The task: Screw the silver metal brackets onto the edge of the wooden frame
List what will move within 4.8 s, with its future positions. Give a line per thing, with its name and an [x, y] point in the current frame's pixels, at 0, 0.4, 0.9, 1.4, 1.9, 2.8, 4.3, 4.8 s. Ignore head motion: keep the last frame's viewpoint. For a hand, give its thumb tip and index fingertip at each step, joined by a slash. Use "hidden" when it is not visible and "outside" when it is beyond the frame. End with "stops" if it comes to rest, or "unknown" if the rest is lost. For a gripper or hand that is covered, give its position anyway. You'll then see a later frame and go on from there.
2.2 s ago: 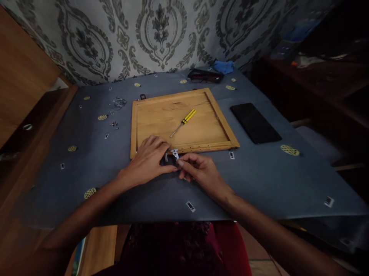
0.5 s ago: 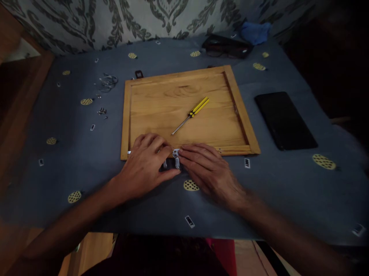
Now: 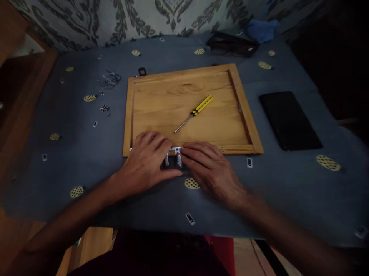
silver metal hook bracket strip: [175, 154] [175, 154] [177, 155] [176, 154] [176, 155] [177, 155] [176, 155] [163, 153]
left hand: [183, 171]/[172, 150] [182, 168]/[170, 152] [183, 167]/[173, 152] [183, 167]/[174, 152] [182, 167]/[175, 153] [181, 167]/[175, 152] [181, 167]/[174, 153] [153, 137]/[157, 135]

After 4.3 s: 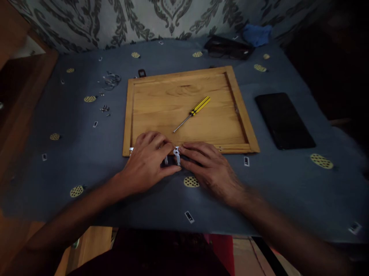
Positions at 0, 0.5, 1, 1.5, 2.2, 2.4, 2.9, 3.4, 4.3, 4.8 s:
silver metal hook bracket strip: [175, 154] [163, 152] [155, 153] [155, 152] [166, 152] stops
left hand: [181, 166]/[173, 153] [153, 137]/[157, 135] [136, 124]/[140, 123] [120, 114]/[123, 114] [173, 169]/[160, 151] [172, 168]/[160, 151] stops

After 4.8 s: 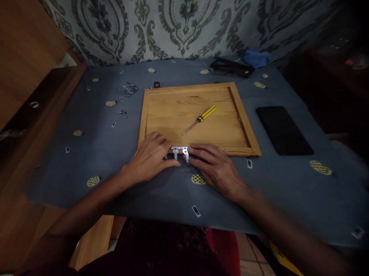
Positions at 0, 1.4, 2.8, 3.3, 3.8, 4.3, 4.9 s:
silver metal hook bracket strip: [176, 151] [178, 151] [175, 151] [167, 152] stops
left hand: [182, 163]/[170, 152] [182, 167]/[175, 148] [178, 162]/[173, 141] [147, 124]/[147, 120] [107, 115]/[114, 108] [112, 118]/[120, 113] [115, 118]/[121, 114]

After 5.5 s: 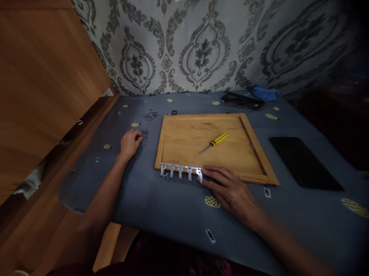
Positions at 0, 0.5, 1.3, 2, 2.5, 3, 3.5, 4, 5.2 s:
silver metal hook bracket strip: [180, 169] [181, 170] [180, 168] [180, 169] [184, 175] [184, 175] [184, 175] [184, 174] [197, 173]
small metal screw: hidden [141, 137] [140, 138] [149, 135] [202, 168] [200, 168] stops
left hand: [140, 137]/[142, 137] [139, 137]/[140, 138] [139, 139]/[140, 140] [147, 137]/[148, 138] [199, 165]/[197, 169] [198, 164]/[197, 169] [199, 164]/[197, 169] [199, 165]/[198, 168] [201, 185]/[193, 171]

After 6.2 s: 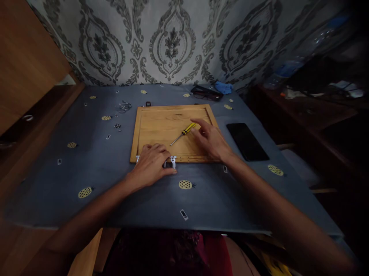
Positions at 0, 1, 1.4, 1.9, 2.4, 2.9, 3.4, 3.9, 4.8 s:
yellow and black screwdriver: [184, 132] [192, 139] [190, 139] [187, 142] [181, 145] [181, 147] [182, 147] [184, 146] [186, 144]
right hand: [190, 131]/[188, 123] [193, 127]/[201, 115] [188, 136]/[196, 119] [182, 140]/[190, 123] [179, 146]/[183, 125] [179, 148]/[185, 130] [178, 149]/[185, 137] [183, 142]/[196, 139] [185, 137]/[196, 138]

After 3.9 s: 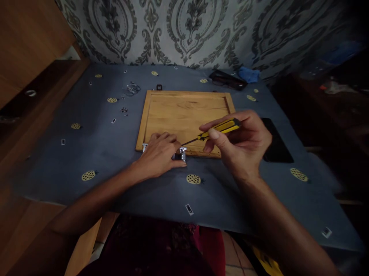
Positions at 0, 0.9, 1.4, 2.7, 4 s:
yellow and black screwdriver: [206, 136] [206, 134] [202, 134] [207, 135] [208, 126]
right hand: [205, 131]/[221, 130] [207, 126]/[220, 128] [206, 129]/[205, 123] [208, 127]/[220, 130] [214, 122]/[223, 114]

